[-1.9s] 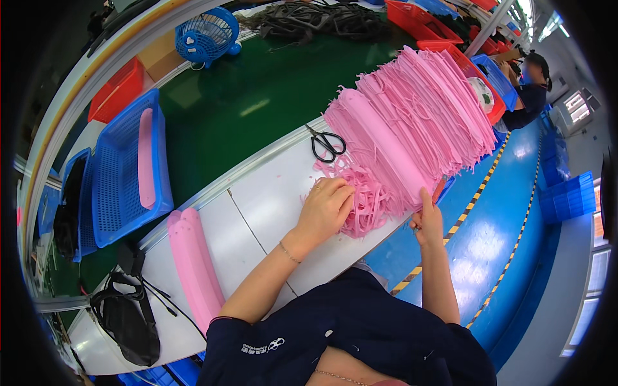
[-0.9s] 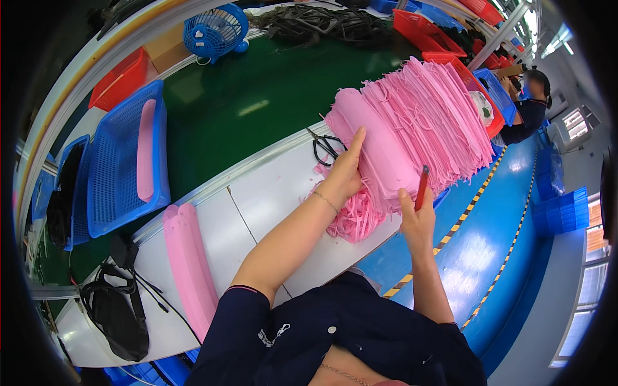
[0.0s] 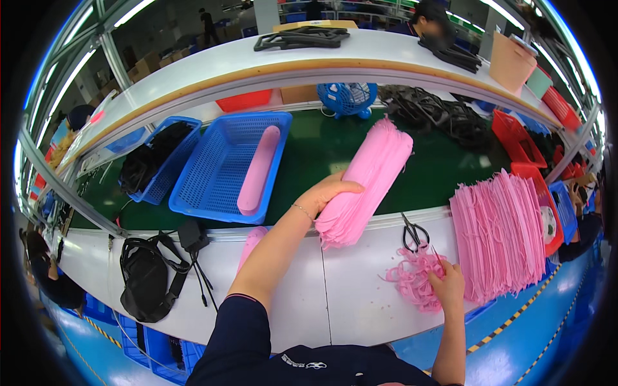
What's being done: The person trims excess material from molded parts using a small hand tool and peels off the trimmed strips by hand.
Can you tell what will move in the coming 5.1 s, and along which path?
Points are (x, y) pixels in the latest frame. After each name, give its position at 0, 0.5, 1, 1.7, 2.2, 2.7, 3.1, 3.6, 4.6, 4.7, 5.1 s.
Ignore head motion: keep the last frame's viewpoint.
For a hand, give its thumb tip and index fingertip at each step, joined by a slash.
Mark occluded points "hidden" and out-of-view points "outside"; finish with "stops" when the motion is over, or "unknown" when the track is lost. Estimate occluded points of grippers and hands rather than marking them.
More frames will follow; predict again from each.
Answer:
red craft knife: (440, 262) (441, 236) (453, 251) (432, 256) (462, 280) (459, 283) (461, 281) (440, 296) (444, 267) stops
bundle of pink molded parts: (366, 183) (357, 190) (353, 189) stops
long pink molded part: hidden hidden hidden (385, 248) (376, 284) (376, 288) (372, 293) (362, 292) stops
left hand: (363, 187)/(365, 176) (354, 204)/(347, 181) (359, 195)/(354, 177) (400, 243)/(397, 219) (381, 297)/(390, 254) (380, 302)/(390, 261) (382, 305)/(395, 260) (370, 301)/(389, 254) (372, 301)/(379, 260) stops
right hand: (431, 271)/(440, 259) (437, 244)/(445, 244) (445, 253)/(443, 252) (411, 260)/(404, 255) (439, 263)/(441, 253) (435, 266)/(437, 256) (439, 262)/(439, 255) (427, 258)/(421, 247) (417, 253)/(413, 242) stops

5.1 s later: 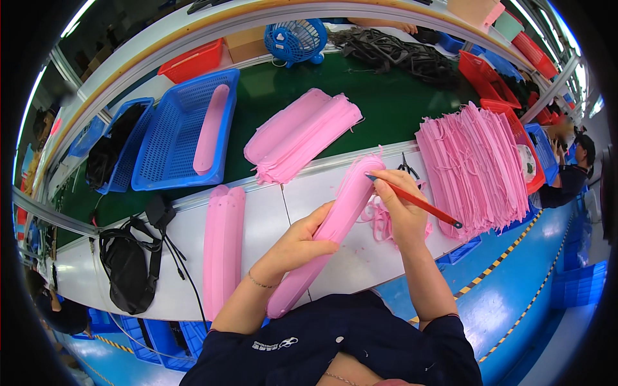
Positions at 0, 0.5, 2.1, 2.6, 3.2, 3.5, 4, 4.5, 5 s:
red craft knife: (413, 200) (393, 243) (417, 211) (412, 196) (458, 186) (437, 194) (442, 206) (456, 212) (403, 211)
long pink molded part: (328, 234) (319, 245) (332, 229) (333, 227) (331, 220) (339, 226) (343, 220) (351, 226) (340, 177)
left hand: (341, 248)/(344, 203) (337, 252)/(345, 208) (335, 244)/(345, 208) (327, 240)/(348, 209) (334, 239)/(338, 201) (338, 241)/(344, 205) (358, 238)/(345, 193) (365, 232)/(356, 195) (327, 201)/(290, 130)
right hand: (378, 186)/(374, 173) (380, 205)/(370, 188) (384, 190)/(385, 184) (378, 192)/(381, 187) (427, 174)/(422, 165) (422, 179)/(408, 165) (412, 188)/(403, 175) (425, 188)/(422, 176) (379, 211)/(376, 206)

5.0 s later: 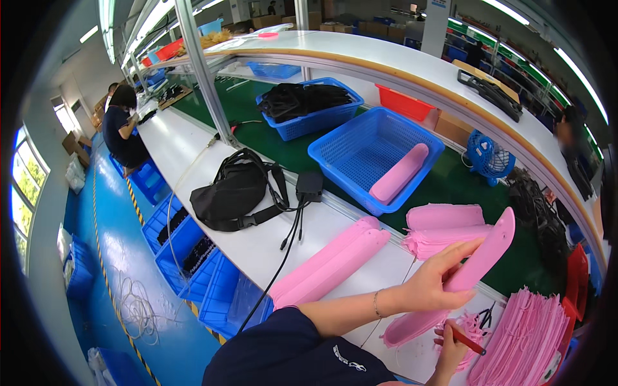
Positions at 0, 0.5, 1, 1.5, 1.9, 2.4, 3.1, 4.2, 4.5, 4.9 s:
red craft knife: (465, 340) (479, 372) (468, 312) (511, 332) (510, 346) (441, 336) (480, 344) (484, 341) (517, 334) (506, 336)
bundle of pink molded parts: (444, 228) (444, 228) (444, 228) (444, 228) (444, 228) (444, 228) (450, 232) (454, 240) (459, 244) (459, 244)
long pink molded part: (458, 286) (400, 194) (434, 233) (468, 269) (430, 243) (344, 267) (343, 259) stops
long pink molded part: hidden hidden hidden hidden hidden hidden hidden (459, 240) (470, 311) (440, 323)
left hand: (467, 298)/(484, 240) (379, 147)/(401, 132) (429, 182)/(455, 176) (487, 285)/(503, 238) (454, 224)/(447, 197) (365, 256)/(370, 230) (433, 216)/(430, 210) (454, 248)/(460, 235) (451, 325)/(472, 308) (451, 326)/(462, 310)
right hand: (452, 327)/(453, 323) (473, 353)/(473, 349) (448, 308)/(437, 321) (507, 323)/(494, 338) (505, 337)/(501, 339) (432, 327)/(422, 334) (471, 333)/(469, 330) (471, 333)/(470, 332) (511, 323)/(509, 319) (495, 326)/(492, 325)

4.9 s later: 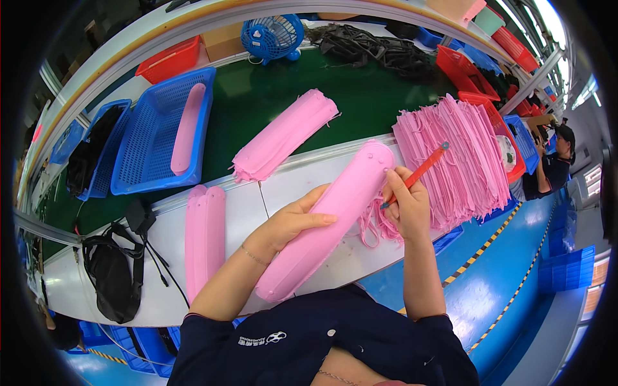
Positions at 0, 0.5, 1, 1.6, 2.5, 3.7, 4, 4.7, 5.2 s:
red craft knife: (417, 174) (391, 226) (411, 229) (396, 230) (440, 213) (423, 209) (400, 230) (409, 190) (418, 195)
long pink molded part: (327, 220) (319, 205) (329, 203) (340, 207) (333, 221) (332, 225) (320, 227) (309, 228) (326, 231)
left hand: (335, 217)/(340, 189) (328, 185)/(329, 161) (333, 180)/(334, 157) (343, 184)/(347, 161) (343, 210)/(346, 184) (343, 218)/(349, 190) (331, 209)/(340, 185) (318, 214)/(329, 192) (338, 228)/(344, 199)
right hand: (392, 175)/(389, 175) (364, 216)/(358, 197) (388, 211)/(385, 198) (365, 225)/(361, 214) (414, 194)/(412, 182) (396, 185)/(397, 173) (388, 192)/(382, 177) (403, 179)/(404, 172) (387, 179)/(381, 169)

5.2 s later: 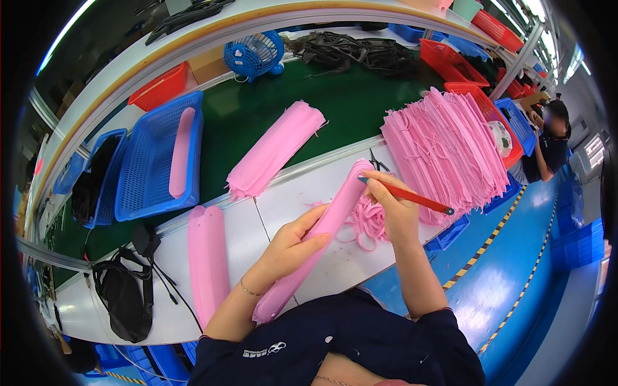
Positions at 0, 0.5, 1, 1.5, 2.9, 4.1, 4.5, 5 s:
red craft knife: (407, 195) (408, 196) (378, 241) (413, 176) (405, 210) (389, 192) (429, 186) (425, 196)
long pink molded part: (317, 241) (315, 241) (300, 249) (305, 240) (316, 238) (314, 224) (309, 240) (321, 237)
left hand: (328, 237)/(333, 208) (328, 237)/(332, 207) (315, 242)/(322, 213) (317, 234)/(320, 205) (329, 232)/(331, 213) (322, 228)/(328, 206) (324, 230)/(327, 217) (327, 227)/(332, 214)
right hand: (373, 183)/(366, 174) (372, 182)/(366, 172) (364, 203)/(355, 184) (392, 163)/(391, 152) (360, 196)/(359, 190) (347, 190)/(350, 190) (395, 179)/(396, 176) (401, 189)/(390, 174)

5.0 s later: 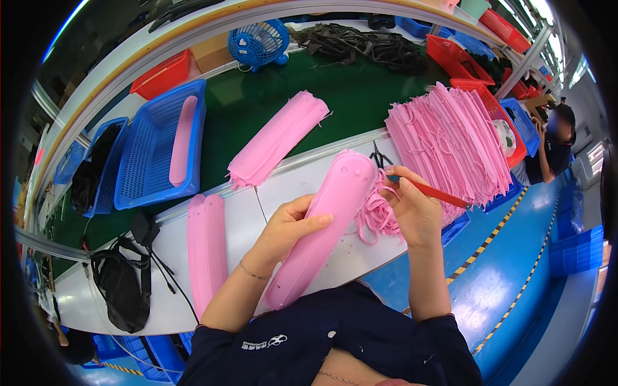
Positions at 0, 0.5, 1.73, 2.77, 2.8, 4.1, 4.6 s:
red craft knife: (430, 191) (424, 193) (422, 230) (370, 207) (370, 206) (372, 212) (373, 212)
long pink molded part: (323, 229) (329, 220) (219, 178) (218, 162) (221, 160) (235, 157) (233, 157)
left hand: (330, 218)/(335, 205) (339, 221)/(327, 183) (214, 165)/(206, 115) (195, 153)/(181, 118) (206, 151)/(188, 115) (238, 148)/(214, 111) (237, 148)/(213, 110)
right hand: (406, 182)/(395, 167) (390, 178)/(382, 165) (411, 218)/(411, 212) (383, 212)/(388, 197) stops

